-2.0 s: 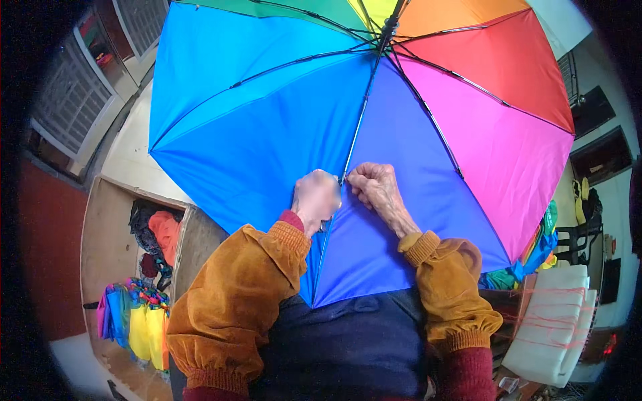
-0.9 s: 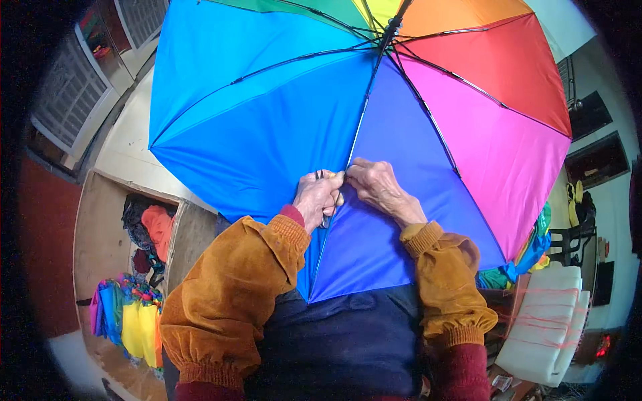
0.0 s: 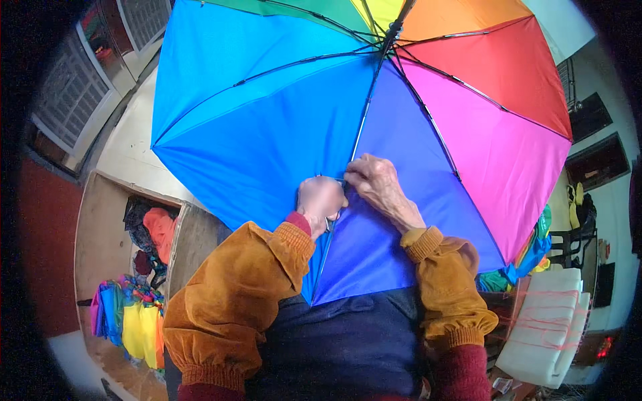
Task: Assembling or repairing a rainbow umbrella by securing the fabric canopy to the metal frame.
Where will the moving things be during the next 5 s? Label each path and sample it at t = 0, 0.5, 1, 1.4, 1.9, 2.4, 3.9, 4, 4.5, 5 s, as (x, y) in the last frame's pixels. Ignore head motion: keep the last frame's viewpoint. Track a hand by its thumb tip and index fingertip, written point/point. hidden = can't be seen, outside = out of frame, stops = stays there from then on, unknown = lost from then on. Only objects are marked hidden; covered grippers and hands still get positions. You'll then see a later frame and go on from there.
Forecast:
sewing needle with short thread: hidden (351, 180) (347, 182) (350, 179) (338, 176) (338, 180) (347, 178) (347, 178) (347, 177) (348, 173)
left hand: (337, 186)/(338, 189) (334, 186)/(335, 188) (337, 176)/(335, 178) (336, 175)/(333, 177) (334, 172)/(331, 176) (330, 178)/(329, 182) (339, 178)/(335, 184) (339, 178)/(335, 185) (340, 178)/(332, 184) (341, 178)/(338, 184)
right hand: (355, 174)/(350, 172) (366, 177)/(363, 176) (358, 186)/(355, 180) (361, 181)/(357, 176) (349, 179)/(344, 180) (352, 170)/(354, 181) (357, 182)/(355, 188) (357, 181)/(355, 186) (357, 181)/(354, 179) (363, 189)/(363, 187)

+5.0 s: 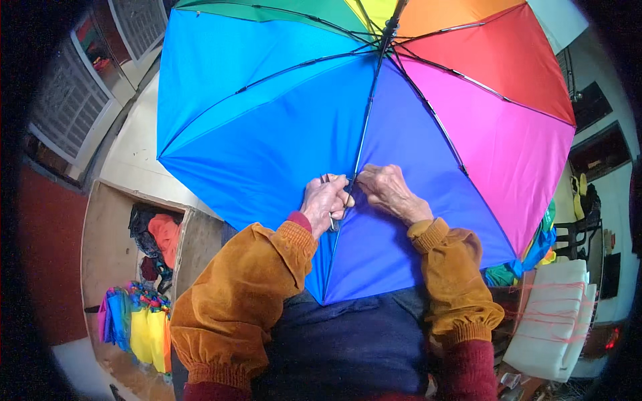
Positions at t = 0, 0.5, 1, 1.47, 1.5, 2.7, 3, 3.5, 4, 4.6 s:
open rainbow umbrella: (375, 102) (374, 106) (375, 103) (374, 102) (373, 103) (435, 100) stops
black-bladed thread snips: (329, 203) (331, 201) (330, 200) (337, 183) (338, 183) (345, 176) (345, 176) (319, 156) (288, 133) (355, 154)
sewing needle with short thread: (352, 172) (353, 167) (354, 162) (355, 156) (356, 156) hidden hidden (384, 129) (391, 125) hidden
left hand: (345, 178)/(342, 183) (346, 176)/(343, 183) (347, 180)/(345, 187) (355, 184)/(349, 194) (355, 184)/(349, 195) (345, 182)/(337, 179) (345, 182)/(338, 181) (337, 144)/(336, 152) (306, 120)/(308, 129) (371, 143)/(366, 150)
right hand: (368, 187)/(367, 185) (364, 183)/(360, 180) (363, 173)/(365, 174) (360, 160)/(359, 165) (359, 161)/(360, 167) (365, 152)/(362, 153) (363, 149)/(360, 153) (384, 134)/(380, 144) (398, 137)/(394, 142) (385, 158)/(386, 158)

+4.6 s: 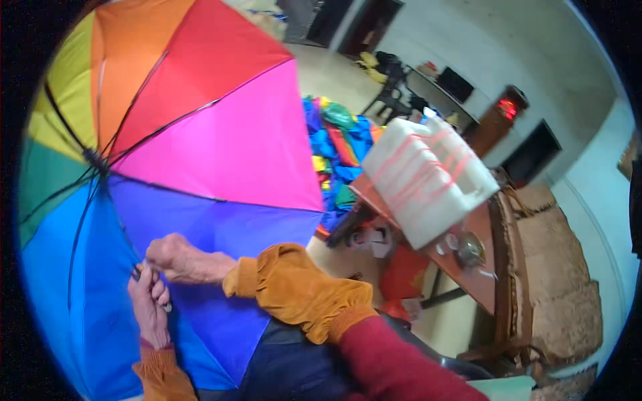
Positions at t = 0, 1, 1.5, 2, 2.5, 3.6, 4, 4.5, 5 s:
black-bladed thread snips: (144, 283) (154, 293) (156, 295) (156, 295) (157, 295) stops
small clear plastic cup: hidden hidden (440, 248) (440, 248) (440, 248) (440, 248) (440, 248) (438, 247) (462, 239)
left hand: (144, 265)/(147, 272) (132, 260)/(142, 276) (148, 260)/(153, 282) (144, 259)/(150, 273) (143, 259)/(149, 273) (153, 258)/(159, 279) (148, 256)/(151, 272) stops
right hand: (158, 265)/(159, 263) (408, 149)/(408, 145) (489, 191)/(488, 191) (491, 184)/(492, 184) (485, 193)/(484, 191) (486, 188)/(485, 188) (481, 205)/(479, 206) (437, 248)/(440, 234) (463, 239)/(466, 238)

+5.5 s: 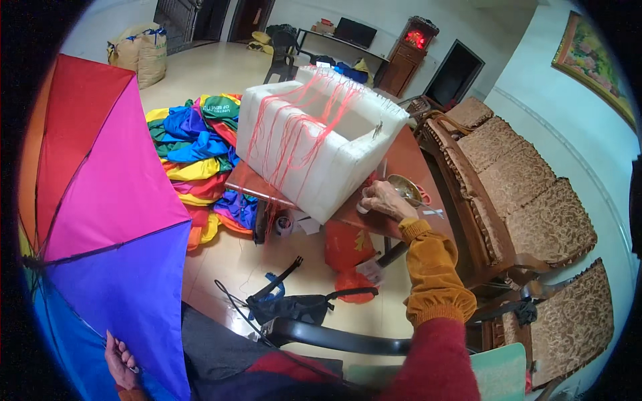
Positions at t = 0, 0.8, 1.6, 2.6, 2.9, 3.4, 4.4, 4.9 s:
black-bladed thread snips: (129, 364) (134, 361) (134, 372) (132, 372) (133, 373) (101, 353) (85, 361) (85, 361)
sewing needle with long pink thread: hidden hidden hidden (358, 93) (367, 90) (293, 129) (88, 336) (85, 337)
left hand: (105, 331)/(113, 343) (109, 328)/(117, 340) (110, 339)/(119, 351) (108, 339)/(117, 352) (108, 339)/(118, 352) (98, 334)/(104, 340) (86, 342)/(91, 352) (80, 339)/(86, 344)
right hand: (366, 203)/(371, 201) (382, 105)/(385, 112) (369, 88)/(370, 90) (364, 89)/(369, 92) (373, 84)/(376, 90) (129, 216)/(129, 218) (80, 306)/(84, 309) (84, 330)/(91, 337)

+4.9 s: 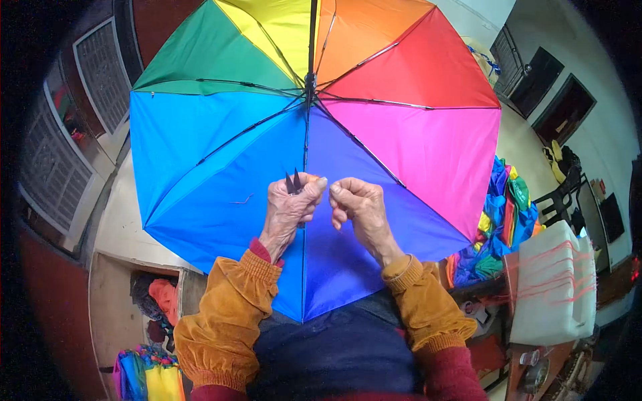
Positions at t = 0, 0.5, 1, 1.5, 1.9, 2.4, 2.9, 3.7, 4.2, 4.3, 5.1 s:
black-bladed thread snips: (295, 187) (295, 192) (281, 153) (134, 174) (101, 201) (77, 225) (64, 218) (76, 224) (243, 158) (285, 160) (196, 201)
sewing needle with long pink thread: (328, 187) (323, 200) (330, 189) (275, 174) (256, 192) (247, 205) (243, 208) (262, 203) (307, 225) (311, 224) (321, 183)
left hand: (324, 181)/(320, 189) (317, 180)/(315, 187) (296, 139)/(284, 155) (127, 137)/(122, 156) unknown
right hand: (336, 186)/(331, 195) (330, 198)/(327, 209) (352, 200)/(352, 211) (392, 194)/(395, 201) (390, 194)/(395, 202) (389, 200)/(394, 208) (387, 207)/(390, 216) (414, 194)/(416, 192) (359, 173)/(357, 173) (335, 181)/(331, 180) (450, 140)/(453, 151)

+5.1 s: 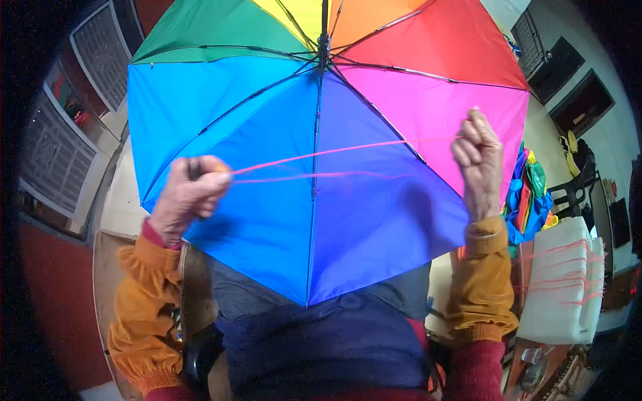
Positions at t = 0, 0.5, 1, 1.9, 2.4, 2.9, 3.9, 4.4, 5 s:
black-bladed thread snips: (195, 172) (149, 212) (156, 199) (151, 192) (110, 216) (140, 205) (289, 166) (283, 159) (287, 164)
sewing needle with long pink thread: (336, 151) (315, 180) (321, 172) (363, 152) (345, 158) (347, 188) (331, 162) stops
left hand: (229, 177)/(222, 184) (169, 208)/(166, 215) (175, 192)/(172, 200) (165, 181)/(161, 190) (118, 203)/(120, 219) (111, 211)/(115, 219) (326, 167)/(324, 168) (316, 158)/(319, 160) (318, 165)/(319, 166)
right hand: (479, 114)/(481, 126) (537, 147)/(540, 160) (545, 153)/(543, 157) (529, 150)/(525, 151) (511, 145)/(510, 147) (495, 136)/(490, 134) (335, 147)/(337, 149) (346, 142)/(338, 143) (342, 145)/(334, 144)

